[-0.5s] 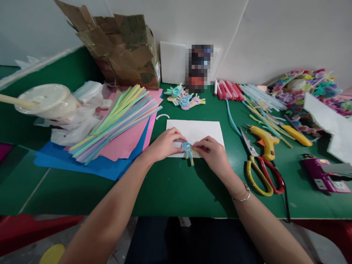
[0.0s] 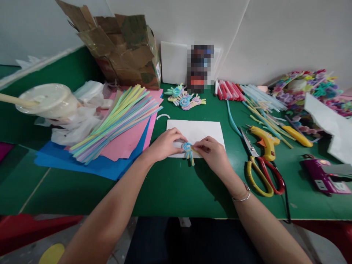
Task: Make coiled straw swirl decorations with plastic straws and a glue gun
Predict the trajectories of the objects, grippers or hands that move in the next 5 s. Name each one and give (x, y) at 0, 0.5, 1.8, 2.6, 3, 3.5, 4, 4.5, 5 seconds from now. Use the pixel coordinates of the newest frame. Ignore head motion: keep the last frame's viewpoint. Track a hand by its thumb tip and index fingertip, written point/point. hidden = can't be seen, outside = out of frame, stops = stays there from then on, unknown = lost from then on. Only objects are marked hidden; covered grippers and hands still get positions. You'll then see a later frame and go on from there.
blue coiled straw swirl decoration with yellow tails: (188, 148) (187, 148) (188, 149) (191, 143) (193, 135) (193, 138) (195, 144) stops
left hand: (185, 150)/(188, 144) (185, 150)/(188, 144) (185, 153)/(190, 143) (185, 141)/(188, 143) (188, 139)/(190, 138) (192, 140)/(190, 140) (194, 144)/(191, 144) stops
right hand: (194, 148)/(192, 148) (194, 148)/(192, 148) (204, 139)/(200, 141) (212, 134)/(207, 136) (199, 142)/(196, 141) (198, 143)/(197, 144) (198, 142)/(199, 147) stops

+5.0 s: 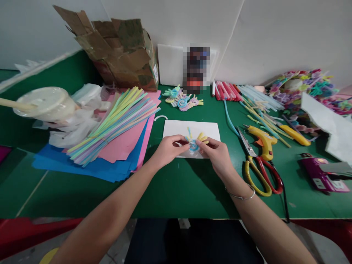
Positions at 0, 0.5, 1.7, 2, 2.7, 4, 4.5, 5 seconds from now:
blue coiled straw swirl decoration with yellow tails: (194, 144) (190, 138) (188, 135) (183, 131) (183, 99) stops
light blue plastic straw: hidden hidden hidden hidden hidden (136, 124) (213, 113) (209, 125)
pale peach plastic straw: hidden hidden hidden hidden hidden hidden (212, 111) (209, 121)
left hand: (190, 146)/(189, 147) (186, 140)/(185, 141) (185, 137)/(184, 137) (182, 133)/(178, 132) (179, 98)/(176, 96) (131, 129)/(132, 128) (124, 127)/(133, 119) (162, 132)/(163, 123)
right hand: (196, 142)/(199, 149) (204, 136)/(200, 133) (227, 127)/(212, 132) (238, 131)/(208, 134) (219, 134)/(217, 123) (135, 115)/(132, 123) (228, 100)/(217, 109) (227, 116)/(218, 120)

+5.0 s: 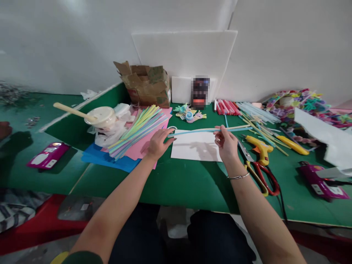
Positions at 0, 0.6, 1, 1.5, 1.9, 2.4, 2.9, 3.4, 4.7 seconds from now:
light blue plastic straw: (209, 132) (208, 133) (205, 134) (219, 139) (213, 139) (185, 143) (190, 143) (201, 148) (194, 173)
pale peach plastic straw: (209, 129) (208, 131) (208, 132) (221, 138) (211, 148) (201, 147) (203, 150) (201, 146) (202, 144)
left hand: (173, 137)/(174, 131) (175, 137)/(177, 137) (175, 138)/(176, 137) (179, 144)/(181, 142) (187, 145)/(186, 140) (180, 139)/(185, 136) (182, 139)/(188, 137) (193, 143)/(195, 147) (193, 145)/(199, 144)
right hand: (221, 125)/(216, 128) (214, 129)/(207, 133) (213, 130)/(209, 140) (238, 130)/(234, 138) (230, 135)/(226, 142) (212, 141)/(206, 146) (206, 150)/(205, 147) (215, 142)/(209, 148) (195, 155)/(193, 165)

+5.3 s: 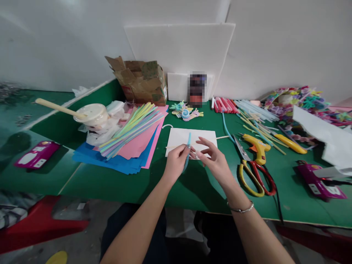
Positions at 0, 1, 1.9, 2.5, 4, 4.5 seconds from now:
light blue plastic straw: (185, 167) (199, 155) (198, 154) (207, 150) (211, 151) (214, 151)
left hand: (192, 146)/(197, 154) (199, 153)/(198, 164) (199, 155)/(199, 161) (194, 157)/(193, 165) (199, 151)/(197, 159) (204, 156)/(197, 162)
right hand: (197, 153)/(195, 142) (200, 150)/(195, 152) (209, 145)/(205, 146) (227, 138)/(222, 139) (229, 137)/(224, 138) (231, 137)/(226, 138)

